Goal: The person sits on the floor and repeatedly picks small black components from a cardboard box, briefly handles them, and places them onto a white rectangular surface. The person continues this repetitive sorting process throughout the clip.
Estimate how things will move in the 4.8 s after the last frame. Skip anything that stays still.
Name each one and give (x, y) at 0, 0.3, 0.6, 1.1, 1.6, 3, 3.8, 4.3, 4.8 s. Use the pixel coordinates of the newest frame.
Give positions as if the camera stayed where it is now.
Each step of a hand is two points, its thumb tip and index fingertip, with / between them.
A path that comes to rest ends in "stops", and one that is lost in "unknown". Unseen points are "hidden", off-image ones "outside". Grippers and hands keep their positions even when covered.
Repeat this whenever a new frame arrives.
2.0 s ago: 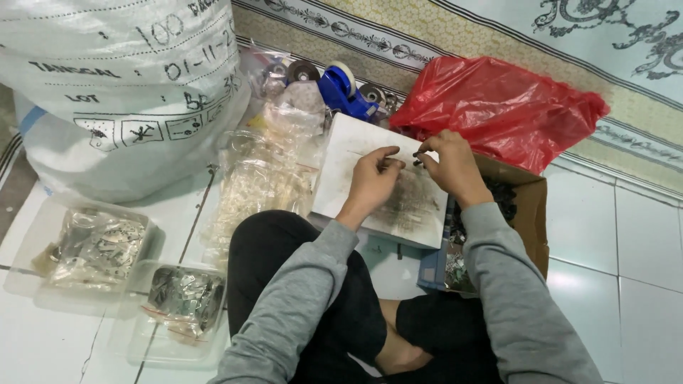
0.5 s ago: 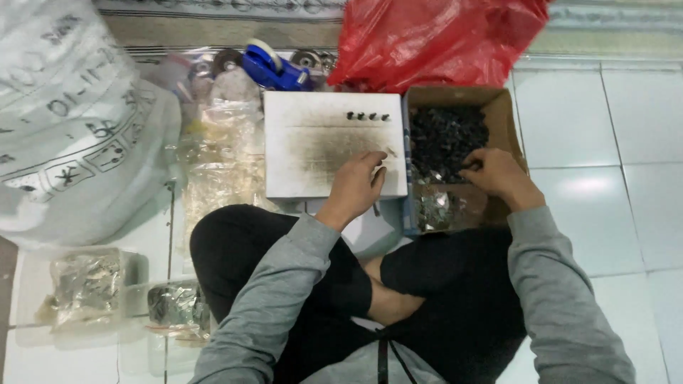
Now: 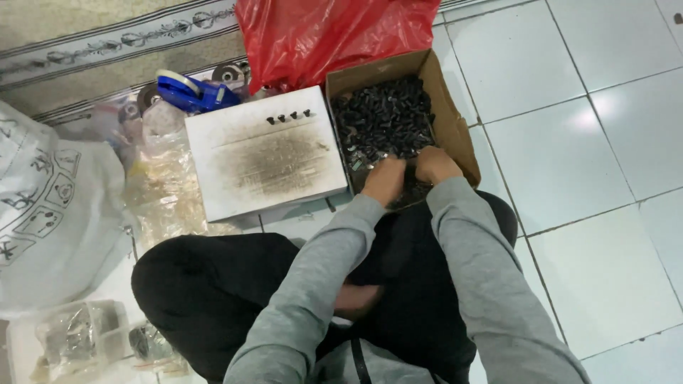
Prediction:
small black plastic clip: hidden hidden hidden hidden hidden hidden (296, 173) (243, 181) (235, 183)
left hand: (396, 173)/(400, 172) (402, 169)/(403, 169) (396, 166)/(397, 157) (377, 167)/(378, 173) (389, 147)/(389, 150) (386, 134)/(384, 138) (289, 173)/(296, 164) (232, 184)/(237, 172) (228, 182)/(232, 173)
right hand: (419, 167)/(424, 173) (414, 165)/(418, 172) (412, 163)/(415, 172) (410, 155)/(407, 154) (409, 147)/(405, 140) (399, 136)/(399, 143) (339, 165)/(337, 168) (255, 176)/(253, 176) (241, 180)/(243, 184)

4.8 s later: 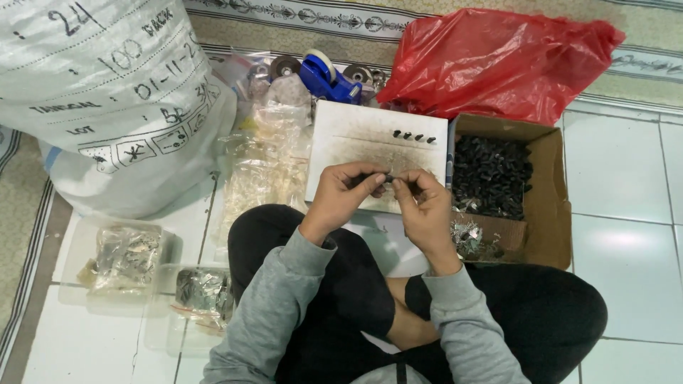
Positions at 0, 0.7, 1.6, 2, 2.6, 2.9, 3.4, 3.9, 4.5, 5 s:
small black plastic clip: (387, 178) (384, 158) (387, 131) (382, 127) stops
left hand: (385, 176)/(388, 168) (378, 156)/(380, 150) (376, 170)/(370, 162) (384, 174)/(378, 163) (473, 186)/(474, 186) (464, 171)/(463, 171) (476, 175)/(479, 174) (478, 175)/(477, 170) (475, 182)/(474, 179) (470, 174)/(472, 166)
right hand: (396, 178)/(395, 182) (387, 159)/(388, 158) (389, 135)/(390, 126) (461, 142)/(460, 138) (485, 203)/(480, 192) (483, 186)/(478, 179) (481, 179)/(480, 171) (486, 183)/(483, 181) (476, 182)/(478, 185) (489, 174)/(485, 176)

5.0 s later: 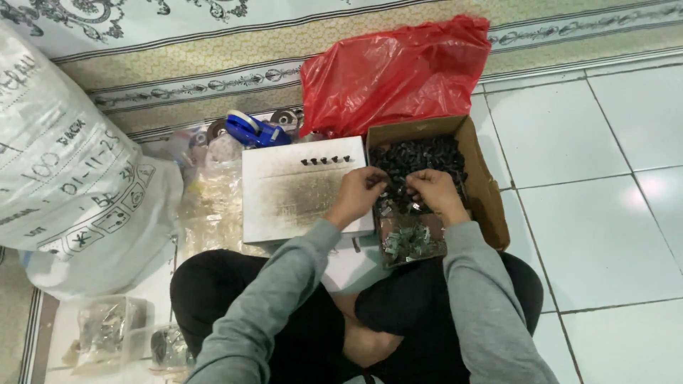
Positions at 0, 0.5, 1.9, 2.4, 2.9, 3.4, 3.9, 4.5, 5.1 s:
small black plastic clip: (385, 179) (309, 190) (314, 188) (296, 164) (292, 161) stops
left hand: (383, 184)/(385, 175) (303, 188)/(311, 184) (305, 185)/(311, 179) (272, 179)/(277, 166) (272, 185)/(274, 170) (269, 183)/(273, 170) (285, 184)/(283, 171) (390, 194)/(392, 187) (408, 179)/(413, 175)
right hand: (409, 178)/(409, 180) (329, 190)/(326, 190) (322, 189)/(319, 189) (302, 166)/(304, 162) (298, 162)/(296, 158) (300, 165)/(297, 158) (308, 170)/(304, 160) (432, 190)/(432, 184) (422, 175)/(419, 174)

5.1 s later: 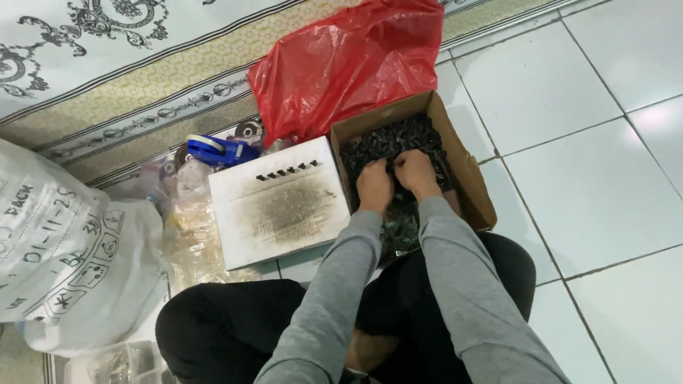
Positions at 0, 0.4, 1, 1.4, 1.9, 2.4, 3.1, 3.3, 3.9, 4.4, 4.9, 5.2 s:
small black plastic clip: hidden hidden hidden (352, 185) (297, 235) (270, 268) (246, 293) (255, 289) (247, 262) (243, 228) (234, 186) (242, 180)
left hand: (382, 171)/(386, 166) (387, 170)/(392, 163) (393, 180)/(391, 186) (347, 186)/(350, 179) (285, 243)/(290, 234) (263, 275)/(266, 264) (237, 300)/(236, 281) (248, 295)/(251, 279) (246, 264)/(247, 253) (232, 232)/(234, 223) (244, 227)/(249, 218) (245, 229)/(251, 219)
right hand: (397, 163)/(394, 162) (390, 165)/(400, 166) (406, 175)/(406, 182) (372, 180)/(375, 178) (308, 230)/(308, 229) (276, 267)/(277, 266) (252, 291)/(255, 287) (256, 291)/(257, 290) (245, 264)/(249, 259) (249, 221)/(249, 227) (237, 186)/(236, 182) (246, 182)/(245, 177)

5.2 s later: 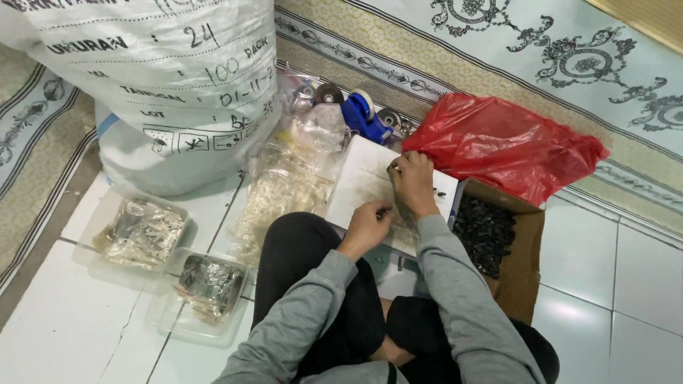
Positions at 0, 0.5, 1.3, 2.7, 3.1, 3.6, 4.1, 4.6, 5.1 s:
small black plastic clip: hidden hidden hidden hidden (477, 242) (422, 250) (417, 259) (417, 257) (405, 206)
left hand: (390, 214)/(390, 207) (390, 214)/(389, 207) (478, 245)/(476, 238) (466, 245)/(466, 241) (479, 246)/(483, 243) (427, 253)/(425, 245) (418, 260)/(418, 252) (418, 256)/(419, 249) (397, 220)/(398, 213)
right hand: (393, 171)/(395, 167) (400, 173)/(402, 166) (473, 253)/(472, 248) (467, 246)/(461, 250) (490, 243)/(484, 244) (437, 256)/(434, 255) (422, 263)/(419, 264) (421, 261)/(418, 262) (412, 210)/(413, 208)

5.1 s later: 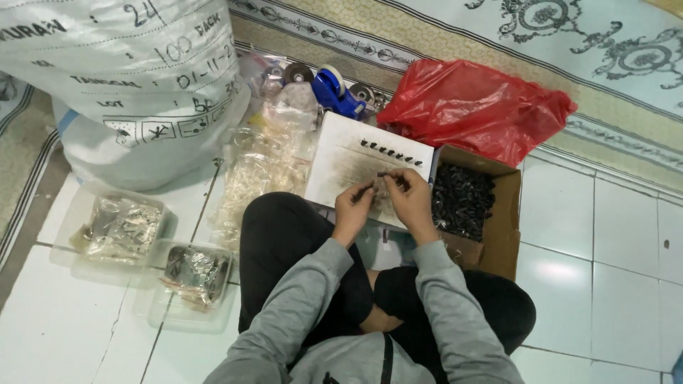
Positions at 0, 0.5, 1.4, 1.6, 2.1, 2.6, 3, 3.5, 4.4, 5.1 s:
small black plastic clip: (381, 174) (357, 139) stops
left hand: (373, 188)/(374, 182) (379, 197)/(380, 194) (380, 198)/(382, 195) (380, 198)/(383, 195) (379, 199)/(383, 195) (379, 200)/(382, 196) (379, 205)/(380, 199) (397, 219)/(398, 214) (450, 211)/(450, 209) (457, 210)/(452, 207)
right hand: (387, 177)/(388, 175) (360, 141)/(361, 137) (358, 142)/(359, 135) (369, 139)/(371, 132) (425, 162)/(428, 157) (420, 206)/(419, 203) (414, 230)/(413, 228) (470, 248)/(475, 242) (459, 230)/(456, 225) (460, 216)/(456, 217)

